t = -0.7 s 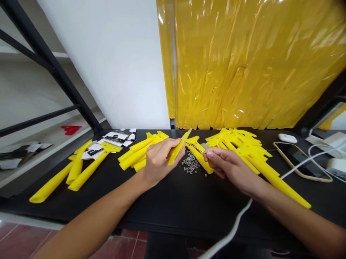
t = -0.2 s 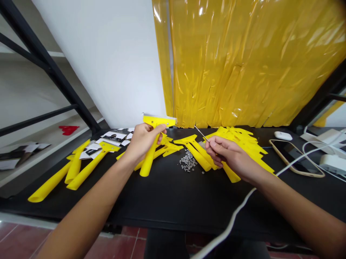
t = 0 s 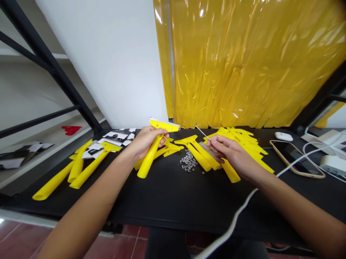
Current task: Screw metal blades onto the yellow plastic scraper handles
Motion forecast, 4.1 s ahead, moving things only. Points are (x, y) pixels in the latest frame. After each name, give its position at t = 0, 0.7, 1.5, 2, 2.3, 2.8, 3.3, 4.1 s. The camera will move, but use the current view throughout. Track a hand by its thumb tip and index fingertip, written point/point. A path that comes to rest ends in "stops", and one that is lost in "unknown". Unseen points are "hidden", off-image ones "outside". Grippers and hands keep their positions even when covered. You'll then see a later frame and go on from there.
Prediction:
yellow plastic scraper with metal blade: (156, 142) (171, 154) (172, 151) (175, 152) (176, 150) (188, 147) stops
thin metal screwdriver: (205, 136) (214, 143) (204, 150) (204, 172) (201, 164) (215, 139) (204, 146) (207, 143)
left hand: (169, 132)/(168, 138) (186, 148)/(185, 157) (184, 146)/(179, 151) (180, 155)/(177, 157) (185, 152)/(180, 156) (189, 152)/(194, 142) (187, 154)/(193, 144) (187, 155)/(198, 151)
right hand: (209, 140)/(209, 148) (201, 152)/(199, 152) (201, 159)/(199, 153) (206, 172)/(206, 176) (203, 168)/(203, 170) (203, 151)/(204, 153) (199, 156)/(200, 160) (199, 154)/(205, 154)

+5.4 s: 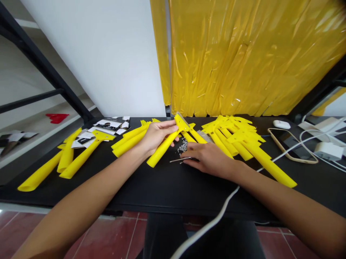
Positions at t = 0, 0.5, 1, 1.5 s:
yellow plastic scraper with metal blade: (170, 139) (172, 141) (181, 154) (180, 154)
thin metal screwdriver: (183, 159) (185, 158) (204, 130) (205, 131)
left hand: (180, 128)/(180, 122) (181, 131)/(184, 125) (196, 142)/(198, 137) (196, 143)/(198, 138)
right hand: (186, 160)/(184, 159) (188, 157)/(184, 159) (196, 135)/(193, 136) (196, 136)/(193, 137)

